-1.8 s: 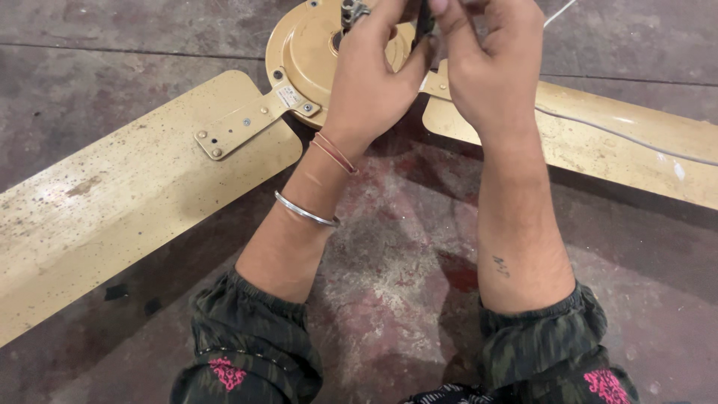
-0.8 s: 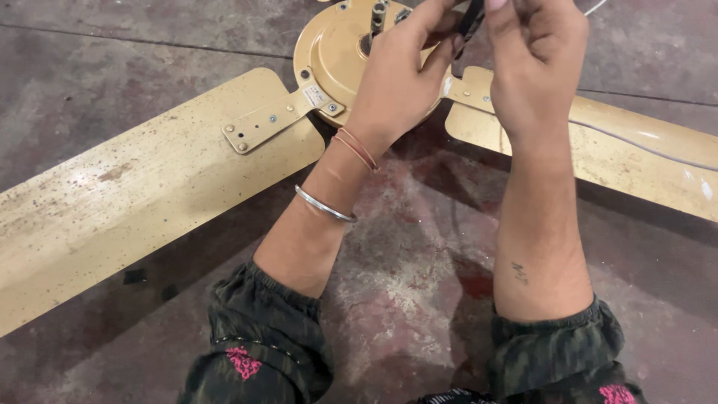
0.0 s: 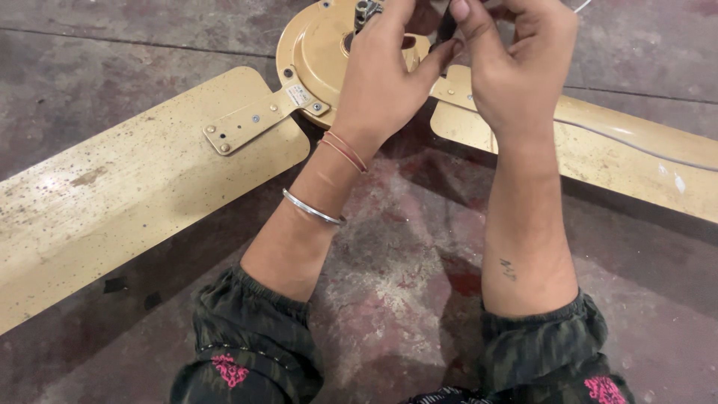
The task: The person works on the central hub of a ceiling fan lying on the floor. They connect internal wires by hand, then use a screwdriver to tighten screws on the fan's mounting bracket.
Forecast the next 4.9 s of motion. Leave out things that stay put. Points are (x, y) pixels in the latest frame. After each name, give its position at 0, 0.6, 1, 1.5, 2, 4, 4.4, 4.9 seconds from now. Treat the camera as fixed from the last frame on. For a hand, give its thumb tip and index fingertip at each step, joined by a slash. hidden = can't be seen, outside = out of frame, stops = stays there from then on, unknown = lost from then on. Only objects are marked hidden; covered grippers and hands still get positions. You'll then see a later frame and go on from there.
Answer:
black-handled screwdriver: (447, 26) (455, 1) (440, 13) (445, 8) (455, 19) hidden (440, 16) (446, 25)
left hand: (450, 47)/outside (445, 39)/outside (459, 46)/outside (445, 50)/outside (456, 55)/outside (436, 38)/(431, 12) (442, 30)/outside (438, 22)/outside
right hand: outside/(457, 5) outside outside (427, 4)/outside outside outside outside unknown

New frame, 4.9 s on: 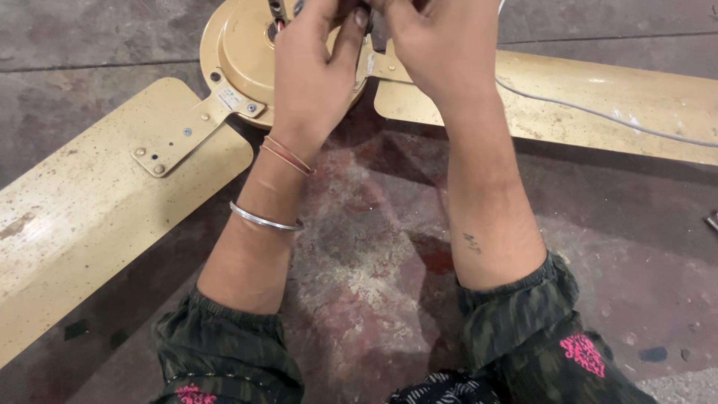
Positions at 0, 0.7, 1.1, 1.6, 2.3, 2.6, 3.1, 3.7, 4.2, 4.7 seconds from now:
black-handled screwdriver: (369, 20) (364, 17) (360, 15) (361, 14) (357, 20) (361, 11) (352, 17) (353, 15) (363, 20) (379, 7)
left hand: (360, 18)/outside (366, 23)/(347, 5) (365, 29)/(358, 8) (361, 31)/(357, 6) (374, 33)/(349, 7) (367, 27)/outside (366, 31)/outside (368, 27)/outside (374, 30)/(351, 3) (376, 18)/outside

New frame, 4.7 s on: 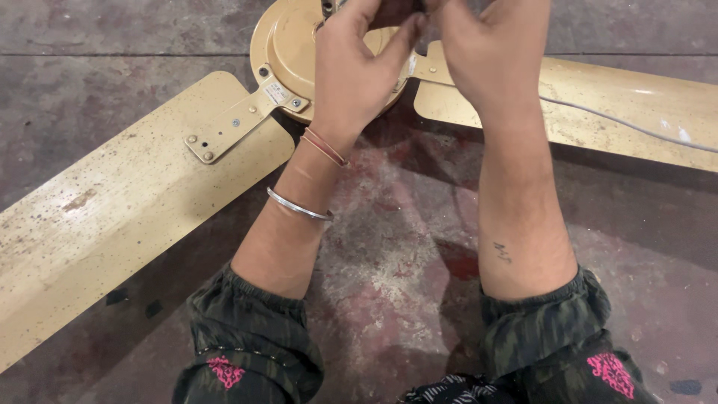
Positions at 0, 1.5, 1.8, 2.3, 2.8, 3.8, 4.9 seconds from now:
black-handled screwdriver: (420, 9) (412, 20) (410, 7) (408, 9) (411, 11) (418, 7) outside
left hand: (416, 19)/(409, 1) (418, 34)/(401, 10) (416, 18)/(416, 3) (414, 18)/outside (415, 19)/(397, 1) (412, 19)/outside (404, 30)/outside
right hand: outside outside outside/(433, 3) outside/(433, 5) outside/(438, 2) outside outside

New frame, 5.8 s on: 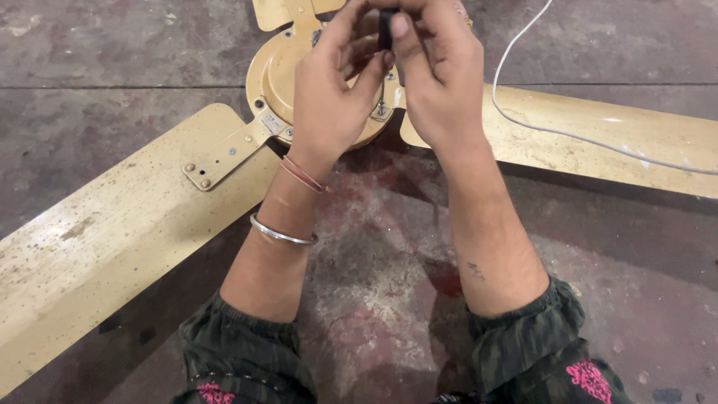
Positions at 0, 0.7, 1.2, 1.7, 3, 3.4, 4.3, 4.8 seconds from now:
black-handled screwdriver: (386, 36) (395, 43) hidden hidden (410, 29) (395, 40) (394, 52) (400, 34)
left hand: (390, 55)/outside (396, 51)/(395, 26) (400, 62)/(395, 47) unknown
right hand: (389, 23)/(390, 3) (416, 19)/(418, 29) (411, 35)/(410, 54) (433, 22)/(434, 45) (393, 29)/(406, 21) (406, 19)/(405, 25) (405, 25)/(408, 21) (388, 33)/(396, 24)

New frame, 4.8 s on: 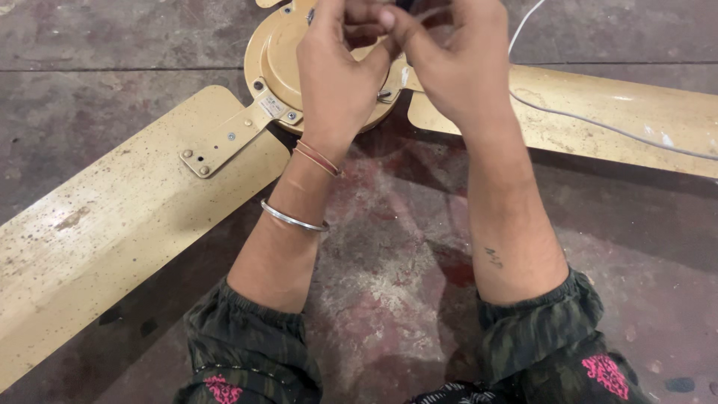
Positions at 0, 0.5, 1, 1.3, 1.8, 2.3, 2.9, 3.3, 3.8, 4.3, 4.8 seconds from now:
black-handled screwdriver: (403, 11) (428, 42) (442, 15) (426, 16) (411, 119) (546, 212) (521, 197) (506, 189) (509, 192) (533, 188) (561, 184)
short silver screw: (385, 95) (385, 95) (385, 95) hidden hidden hidden hidden outside outside outside outside
left hand: (392, 37)/(377, 14) (368, 80)/(378, 33) (368, 94)/(375, 82) (370, 72)/(365, 70) (384, 5)/(369, 30) (574, 196)/(605, 190) outside outside outside (703, 199)/(714, 177) (443, 105)/(437, 67)
right hand: (391, 10)/outside outside/(424, 13) (419, 1)/(421, 2) (407, 11)/(414, 7) (411, 122)/(420, 80) (465, 153)/(479, 100) (471, 138)/(482, 91) (463, 147)/(471, 98) (456, 153)/(457, 102) (467, 142)/(473, 86) (481, 136)/(490, 71)

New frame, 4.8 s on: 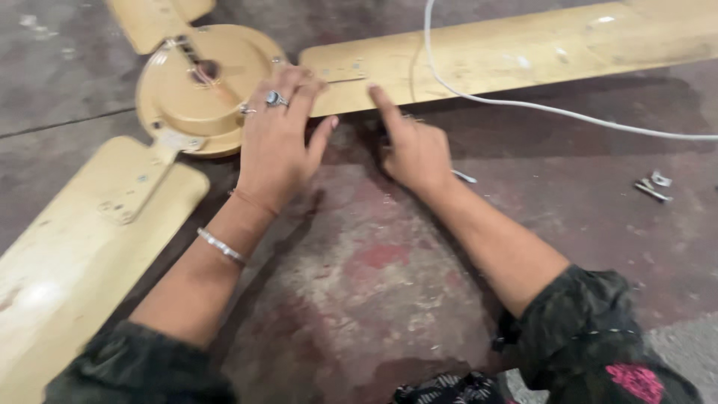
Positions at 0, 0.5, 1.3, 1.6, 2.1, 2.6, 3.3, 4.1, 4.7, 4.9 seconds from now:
black-handled screwdriver: (460, 175) (352, 74) (331, 8) (323, 15) (309, 18) (292, 13) (278, 19) (265, 17) stops
left hand: (333, 124)/(319, 92) (304, 114)/(284, 94) (300, 98)/(285, 81) (277, 52)/(279, 25) (270, 9)/outside (283, 26)/outside (279, 37)/(279, 16) (277, 29)/(257, 2) (271, 24)/(257, 16) (272, 25)/(251, 23)
right hand: (387, 142)/(377, 85) (345, 88)/(358, 56) outside outside outside outside outside outside outside/(265, 0) outside

